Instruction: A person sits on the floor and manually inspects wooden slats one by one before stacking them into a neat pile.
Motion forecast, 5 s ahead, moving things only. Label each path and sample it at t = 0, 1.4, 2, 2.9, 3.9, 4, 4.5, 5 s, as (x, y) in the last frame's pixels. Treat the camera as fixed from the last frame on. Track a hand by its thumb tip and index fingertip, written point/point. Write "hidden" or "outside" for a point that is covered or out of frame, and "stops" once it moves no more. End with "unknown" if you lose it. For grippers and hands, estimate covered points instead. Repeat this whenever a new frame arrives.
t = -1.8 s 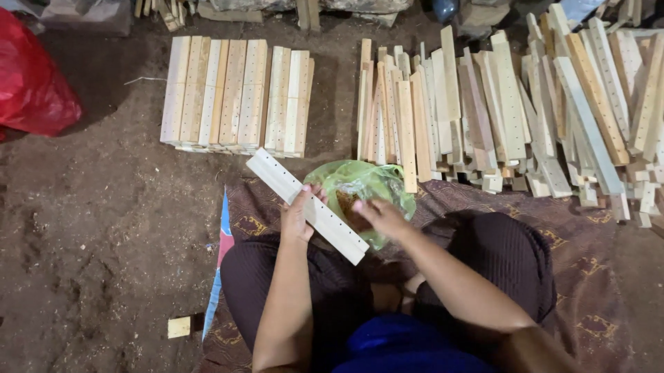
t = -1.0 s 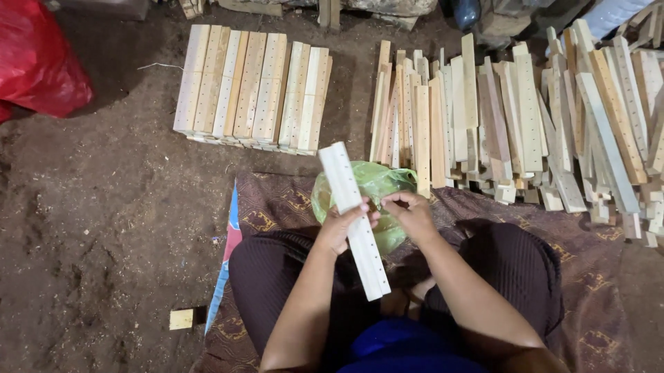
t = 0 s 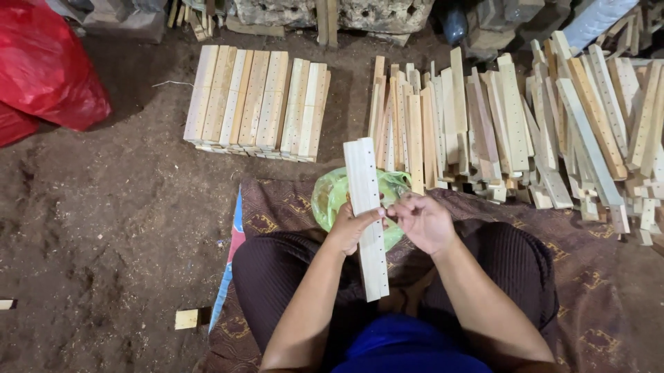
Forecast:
bundle of pale whitish wooden slats: (366, 220) (369, 212) (337, 194) (355, 204) (392, 249) (394, 249) (380, 213) (394, 223)
thin yellow rubber band: (388, 211) hidden hidden hidden (425, 199) (424, 198) (380, 175) (405, 191)
left hand: (384, 211)/(378, 201) (379, 191)/(379, 192) (337, 165)/(339, 162) (368, 192)/(366, 184) (397, 257)/(396, 254) (397, 256)/(396, 252) (397, 203)/(390, 199) (401, 229)/(403, 229)
right hand: (411, 196)/(411, 204) (399, 198)/(414, 146) (383, 272)/(385, 229) (384, 246)/(380, 236) (425, 212)/(410, 198) (428, 211)/(415, 202) (455, 168)/(450, 178) (412, 152)/(415, 132)

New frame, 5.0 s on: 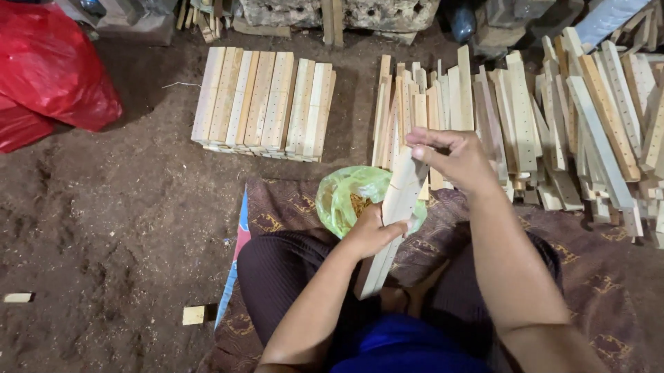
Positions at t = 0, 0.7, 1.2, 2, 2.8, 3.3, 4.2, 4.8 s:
bundle of pale whitish wooden slats: (393, 222) (425, 198) (425, 206) (406, 199) (411, 198) (411, 197) (422, 179) (327, 120)
thin yellow rubber band: (405, 190) (442, 151) (440, 165) (408, 183) (412, 182) (413, 182) (418, 173) (322, 107)
left hand: (401, 228)/(403, 228) (398, 245)/(395, 244) (403, 251)/(402, 252) (401, 243)/(398, 247) (406, 240)/(405, 246) (407, 241)/(402, 244) (399, 261)/(394, 251) (321, 175)/(314, 178)
right hand: (411, 151)/(414, 131) (465, 118)/(448, 127) (451, 141)/(433, 146) (407, 178)/(391, 186) (446, 145)/(444, 139) (411, 169)/(410, 173) (423, 168)/(417, 170) (332, 136)/(339, 129)

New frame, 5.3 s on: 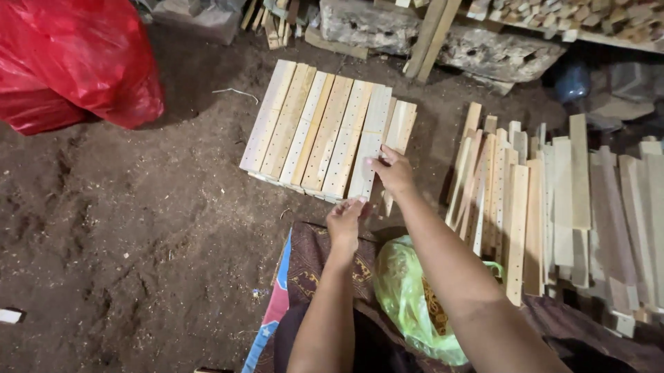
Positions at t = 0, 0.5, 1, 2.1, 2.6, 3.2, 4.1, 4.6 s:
bundle of tan wooden slats: hidden hidden hidden (510, 306) (514, 310) (504, 318) (482, 308) (482, 301)
left hand: (364, 199)/(356, 203) (350, 196)/(336, 198) (337, 207)/(330, 209) (526, 320)/(524, 314) (530, 326)/(516, 315) (503, 330)/(504, 324) (507, 321)/(498, 321) (481, 302)/(489, 310)
right hand: (367, 160)/(383, 146) (361, 159)/(375, 140) (448, 207)/(463, 196) (547, 300)/(558, 302) outside outside (537, 355)/(532, 354) (534, 246)/(538, 245)

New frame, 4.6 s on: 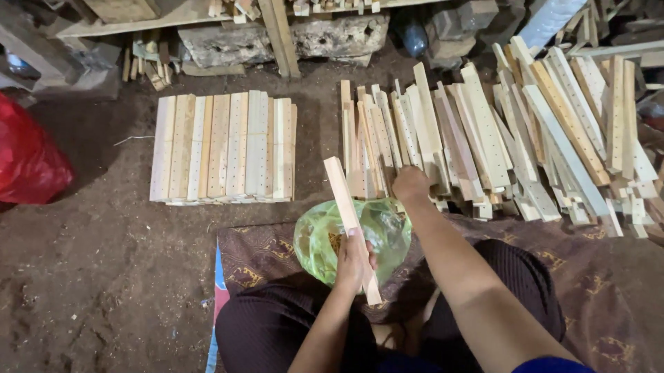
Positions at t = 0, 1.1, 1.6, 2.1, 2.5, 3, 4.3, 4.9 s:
bundle of tan wooden slats: (353, 230) (373, 232) (367, 235) (374, 246) (366, 241) (345, 239) (351, 268) (317, 278)
left hand: (348, 230)/(363, 235) (386, 240)/(378, 239) (384, 244)/(373, 241) (386, 251)/(378, 250) (375, 241)/(373, 245) (361, 256)/(355, 243) (369, 270)/(360, 265) (316, 261)/(310, 258)
right hand: (402, 179)/(407, 178) (410, 299)/(405, 295) (404, 300)/(402, 299) (437, 201)/(436, 201) (430, 240)/(430, 241) (400, 316)/(399, 306) (385, 329)/(378, 324) (365, 301)/(365, 302)

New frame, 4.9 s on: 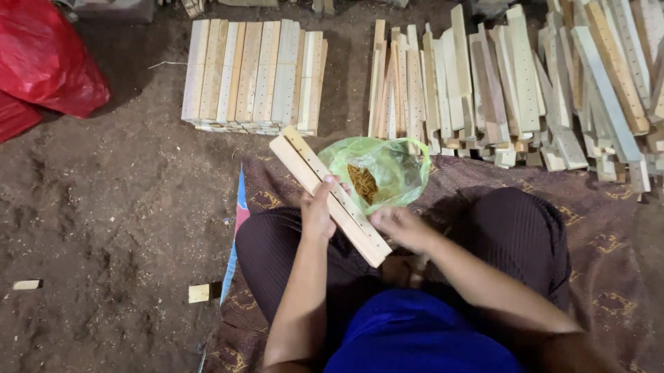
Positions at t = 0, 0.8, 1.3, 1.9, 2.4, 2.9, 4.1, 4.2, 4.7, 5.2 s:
bundle of tan wooden slats: (331, 197) (343, 196) (341, 197) (357, 199) (371, 203) (388, 205) (394, 214) (380, 204) (388, 182) (394, 194)
thin yellow rubber band: hidden (379, 181) (349, 192) (375, 182) (390, 188) (408, 155) (416, 175) (390, 162) (391, 137) (401, 169)
left hand: (332, 179)/(327, 178) (345, 176)/(341, 176) (344, 177)/(340, 175) (369, 182)/(369, 175) (386, 190)/(382, 185) (401, 209)/(393, 210) (401, 217)/(396, 214) (394, 199)/(390, 196) (404, 177)/(395, 182) (401, 211)/(397, 210)
right hand: (374, 222)/(374, 224) (380, 182)/(385, 176) (352, 194)/(351, 189) (378, 181)/(381, 168) (419, 159)/(416, 166) (408, 153)/(408, 119) (422, 191)/(418, 188) (410, 192)/(418, 197) (436, 135)/(430, 117) (413, 145)/(419, 117)

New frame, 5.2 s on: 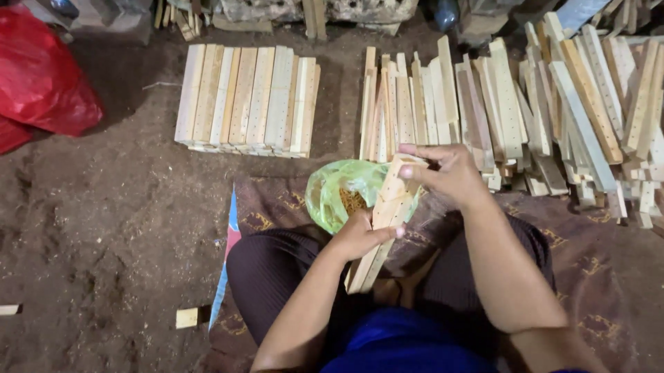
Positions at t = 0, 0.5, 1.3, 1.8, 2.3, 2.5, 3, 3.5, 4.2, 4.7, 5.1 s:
bundle of tan wooden slats: (385, 224) (385, 233) (410, 196) (408, 208) (397, 213) (391, 208) (388, 200) (384, 197) (375, 187) (306, 107) (291, 98)
thin yellow rubber band: (392, 200) (395, 205) (437, 148) (425, 161) (410, 178) (397, 179) (390, 182) (382, 189) (375, 181) (307, 105) (291, 95)
left hand: (393, 240)/(389, 238) (406, 246)/(399, 241) (386, 257)/(383, 250) (390, 275)/(390, 263) (386, 278)/(386, 268) (384, 271)/(381, 264) (389, 263)/(383, 266) (389, 256)/(386, 259) (381, 239)/(378, 239) (310, 159)/(300, 163) (291, 143)/(281, 152)
right hand: (403, 177)/(408, 151) (395, 178)/(394, 167) (465, 114)/(443, 116) (436, 126)/(421, 134) (426, 136)/(401, 142) (396, 165)/(382, 170) (404, 142)/(386, 160) (400, 172)/(373, 182) (379, 179)/(383, 180) (308, 107)/(323, 99) (294, 99)/(308, 92)

